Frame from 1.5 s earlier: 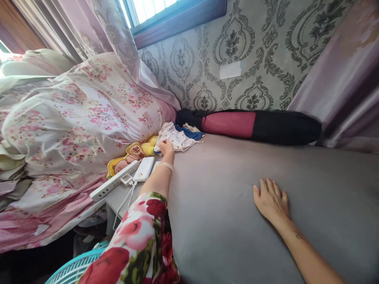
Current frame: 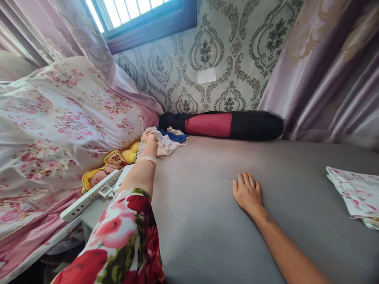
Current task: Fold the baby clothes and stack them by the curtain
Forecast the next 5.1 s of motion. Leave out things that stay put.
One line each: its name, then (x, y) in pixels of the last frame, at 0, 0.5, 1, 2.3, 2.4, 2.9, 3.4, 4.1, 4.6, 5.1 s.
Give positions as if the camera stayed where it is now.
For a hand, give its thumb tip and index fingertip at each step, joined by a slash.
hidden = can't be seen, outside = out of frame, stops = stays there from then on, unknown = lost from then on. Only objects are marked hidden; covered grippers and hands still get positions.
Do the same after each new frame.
white printed baby wrap shirt: (162, 142) (200, 144) (224, 167) (235, 180) (236, 180) (236, 175) (239, 175) (233, 161) (238, 159) (238, 153)
left hand: (156, 134)/(153, 130) (188, 127)/(190, 124) (222, 151)/(222, 151) unknown
right hand: (236, 182)/(239, 176) (237, 182)/(238, 175) (253, 174)/(249, 173) (261, 164)/(258, 161) (264, 164)/(261, 160) (271, 161)/(267, 153) (277, 163)/(272, 161) (309, 153)/(299, 156) (306, 141)/(301, 146) (297, 136)/(297, 143)

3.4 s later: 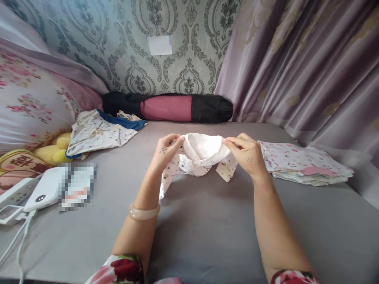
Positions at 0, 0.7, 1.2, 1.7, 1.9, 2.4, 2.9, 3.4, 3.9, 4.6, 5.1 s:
white printed baby wrap shirt: (200, 155) (194, 151) (199, 151) (199, 142) (204, 141) (203, 152) (200, 143) (195, 159) (194, 183) (194, 180) (193, 170)
left hand: (186, 138)/(186, 141) (166, 121)/(166, 124) (170, 114)/(166, 115) (173, 113)/(168, 114) (171, 118)/(167, 121) (176, 120)/(172, 123) (172, 114)/(171, 118) (156, 123)/(158, 125) (170, 147)/(171, 149) (179, 151)/(179, 151) (180, 143)/(180, 144)
right hand: (225, 141)/(223, 140) (247, 130)/(240, 133) (245, 119)/(242, 124) (240, 115)/(240, 121) (245, 124)/(239, 130) (238, 126)/(234, 129) (235, 119)/(231, 124) (245, 132)/(241, 133) (221, 151)/(220, 153) (211, 154)/(211, 157) (212, 148)/(211, 149)

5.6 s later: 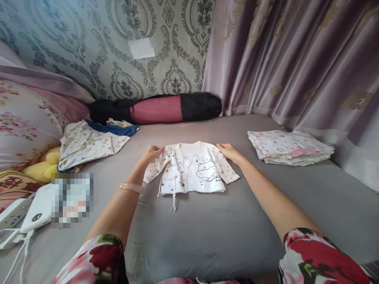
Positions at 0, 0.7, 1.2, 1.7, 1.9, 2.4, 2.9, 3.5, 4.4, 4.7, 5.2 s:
left hand: (166, 147)/(162, 154) (144, 164)/(143, 164) (132, 156)/(130, 149) (165, 200)/(162, 191) (163, 188)/(162, 188) (158, 191)/(162, 187) (181, 191)/(186, 192) (179, 186)/(180, 187) (180, 181)/(181, 175) (186, 180)/(184, 171) (185, 181)/(186, 178)
right hand: (216, 145)/(219, 153) (233, 166)/(228, 159) (246, 153)/(244, 146) (226, 193)/(223, 186) (223, 184)/(223, 185) (223, 186)/(221, 179) (202, 188)/(200, 188) (195, 175)/(195, 177) (188, 181)/(185, 184) (200, 170)/(195, 167) (203, 181)/(208, 187)

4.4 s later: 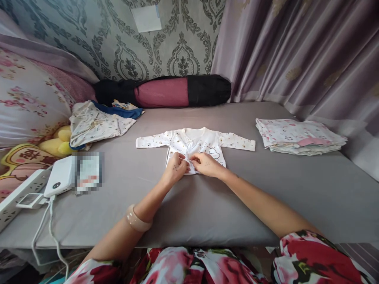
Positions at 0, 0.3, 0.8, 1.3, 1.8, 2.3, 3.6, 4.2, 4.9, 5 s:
left hand: (185, 163)/(186, 158) (190, 162)/(189, 154) (190, 163)/(190, 161) (169, 161)/(168, 157) (169, 163)/(173, 158) (179, 163)/(179, 153) (185, 164)/(191, 164) (203, 158)/(201, 149) (202, 156)/(199, 146) (204, 157)/(198, 146)
right hand: (192, 163)/(190, 165) (205, 154)/(200, 151) (207, 164)/(212, 170) (189, 139)/(190, 137) (193, 133)/(192, 134) (173, 140)/(175, 134) (200, 166)/(198, 171) (205, 157)/(206, 145) (207, 128)/(205, 129) (208, 128)/(206, 128)

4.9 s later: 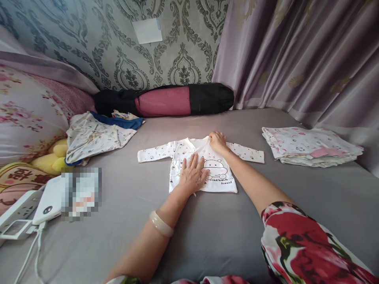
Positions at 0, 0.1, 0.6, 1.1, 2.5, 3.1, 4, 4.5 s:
left hand: (208, 170)/(203, 158) (209, 171)/(203, 158) (206, 173)/(200, 159) (208, 175)/(200, 161) (195, 167)/(194, 157) (172, 176)/(178, 173) (192, 176)/(190, 164) unknown
right hand: (210, 138)/(208, 138) (212, 138)/(209, 138) (201, 154)/(202, 146) (205, 145)/(210, 138) (202, 162)/(202, 152) (204, 174)/(203, 161) unknown

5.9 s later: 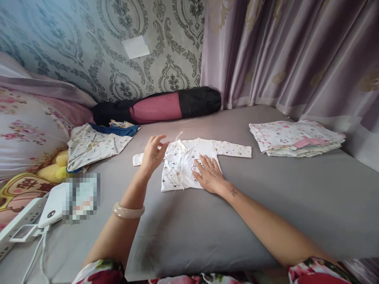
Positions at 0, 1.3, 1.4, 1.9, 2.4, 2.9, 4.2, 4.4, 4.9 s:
left hand: (167, 145)/(166, 141) (193, 171)/(191, 160) (193, 171)/(191, 160) (200, 167)/(198, 159) (213, 153)/(215, 147) (218, 151)/(217, 144) (215, 154)/(213, 145) (216, 154)/(214, 144) (218, 152)/(214, 143)
right hand: (194, 173)/(195, 161) (200, 167)/(204, 155) (202, 166)/(207, 155) (205, 164)/(207, 155) (219, 152)/(220, 145) (225, 152)/(228, 146) (240, 141)/(242, 139) (238, 133)/(241, 130) (226, 130)/(228, 125)

